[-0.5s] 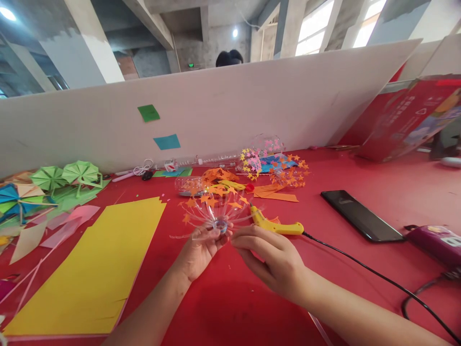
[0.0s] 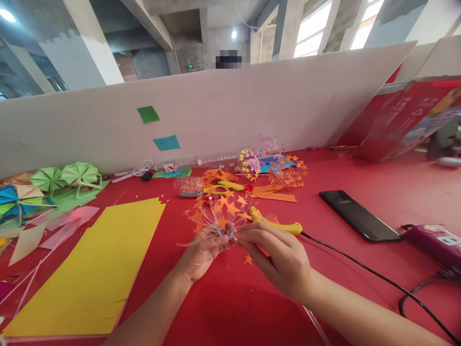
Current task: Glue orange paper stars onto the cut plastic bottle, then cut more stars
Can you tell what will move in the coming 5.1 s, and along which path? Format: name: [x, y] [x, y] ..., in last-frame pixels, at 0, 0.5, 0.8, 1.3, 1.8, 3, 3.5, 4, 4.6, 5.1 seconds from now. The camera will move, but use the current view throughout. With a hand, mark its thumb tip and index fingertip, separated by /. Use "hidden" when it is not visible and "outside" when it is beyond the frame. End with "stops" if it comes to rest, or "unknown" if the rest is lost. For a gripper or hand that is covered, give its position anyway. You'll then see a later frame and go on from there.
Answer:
left hand: [229, 236]/[230, 228] [228, 234]/[229, 228] [229, 236]/[231, 225] [229, 235]/[229, 225] [228, 235]/[229, 225] [220, 229]/[221, 221] [225, 233]/[225, 225] [224, 231]/[225, 219] [221, 230]/[221, 218] [225, 233]/[223, 225]
right hand: [248, 242]/[237, 244] [245, 242]/[236, 237] [244, 241]/[237, 236] [248, 246]/[238, 251] [244, 245]/[236, 239] [246, 255]/[233, 255] [237, 244]/[227, 242] [237, 248]/[227, 244] [248, 241]/[239, 239] [245, 244]/[235, 243]

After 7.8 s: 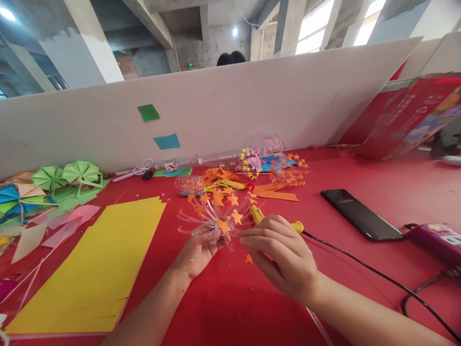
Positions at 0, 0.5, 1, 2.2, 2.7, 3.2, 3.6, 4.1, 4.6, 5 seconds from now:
cut plastic bottle with orange stars: [218, 221] [221, 221] [221, 222] [218, 222] [217, 220] [217, 222] [222, 230] [219, 226] stops
left hand: [221, 231]/[222, 226] [222, 234]/[222, 228] [222, 232]/[224, 228] [219, 230]/[222, 225] [218, 230]/[216, 231] [222, 235]/[222, 230] [223, 243]/[223, 231] [223, 238]/[225, 236] [224, 238]/[225, 230] [221, 236]/[218, 233]
right hand: [251, 244]/[240, 247] [250, 252]/[236, 249] [248, 247]/[236, 242] [267, 240]/[256, 236] [243, 246]/[233, 240] [247, 240]/[240, 245] [249, 242]/[241, 245] [248, 241]/[245, 237] [253, 245]/[243, 251] [249, 246]/[239, 230]

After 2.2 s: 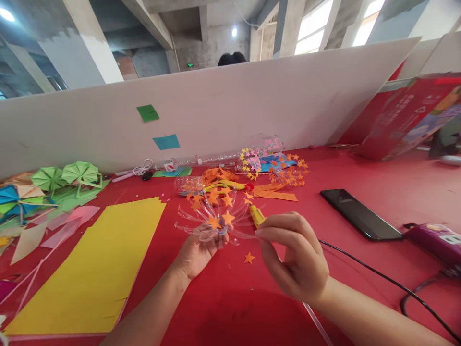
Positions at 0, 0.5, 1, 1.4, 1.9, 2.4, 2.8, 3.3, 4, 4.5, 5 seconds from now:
left hand: [218, 230]/[221, 225] [217, 230]/[216, 231] [221, 235]/[221, 230] [223, 243]/[223, 231] [223, 238]/[224, 236] [223, 238]/[224, 230] [220, 236]/[217, 233] [217, 233]/[221, 225] [218, 234]/[221, 229] [218, 234]/[224, 225] [216, 235]/[216, 234]
right hand: [266, 240]/[255, 236] [242, 247]/[232, 240] [246, 240]/[239, 246] [248, 242]/[240, 246] [247, 241]/[244, 237] [252, 245]/[242, 251] [248, 246]/[238, 231] [259, 255]/[245, 242] [247, 245]/[239, 244] [250, 254]/[235, 253] [244, 249]/[237, 243]

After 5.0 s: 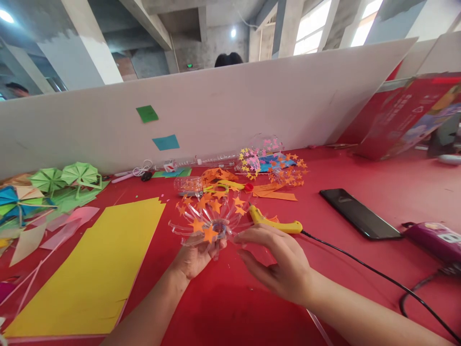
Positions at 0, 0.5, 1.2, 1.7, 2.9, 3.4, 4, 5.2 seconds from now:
left hand: [215, 236]/[216, 234] [213, 232]/[220, 221] [210, 230]/[219, 221] [219, 239]/[224, 231] [215, 237]/[221, 230] [212, 234]/[222, 225] [211, 231]/[219, 222] [217, 236]/[222, 225]
right hand: [244, 248]/[236, 243] [265, 262]/[250, 248] [246, 244]/[234, 249] [258, 241]/[249, 250] [248, 246]/[238, 240] [257, 254]/[246, 245] [245, 250]/[230, 248] [248, 243]/[240, 241]

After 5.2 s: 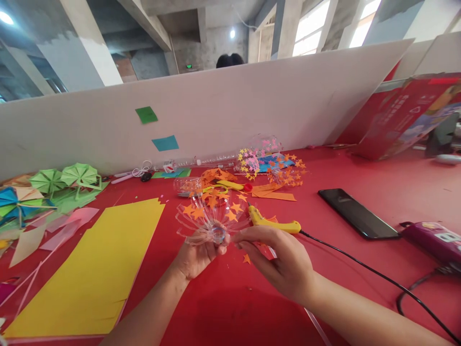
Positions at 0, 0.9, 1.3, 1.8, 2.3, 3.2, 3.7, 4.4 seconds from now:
right hand: [246, 243]/[238, 241] [246, 246]/[235, 240] [252, 250]/[244, 237] [240, 249]/[229, 251] [255, 248]/[237, 246] [243, 254]/[230, 258] [244, 249]/[233, 252] [244, 256]/[233, 261]

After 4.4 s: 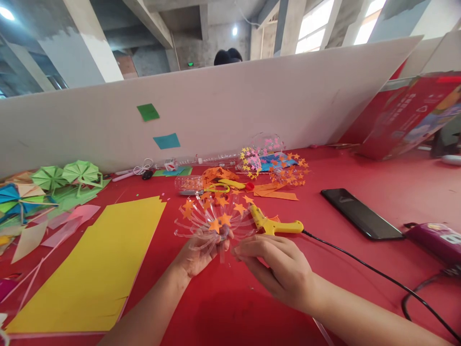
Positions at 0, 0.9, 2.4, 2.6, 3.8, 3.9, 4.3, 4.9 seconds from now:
left hand: [221, 237]/[221, 230] [219, 234]/[222, 223] [225, 243]/[229, 235] [224, 242]/[224, 243] [222, 240]/[228, 228] [222, 240]/[228, 226] [219, 239]/[226, 225] [220, 237]/[224, 229]
right hand: [247, 256]/[236, 260] [256, 251]/[242, 248] [252, 236]/[246, 244] [251, 234]/[245, 234] [265, 235]/[250, 237] [262, 236]/[246, 241] [251, 240]/[241, 245] [246, 247]/[238, 248]

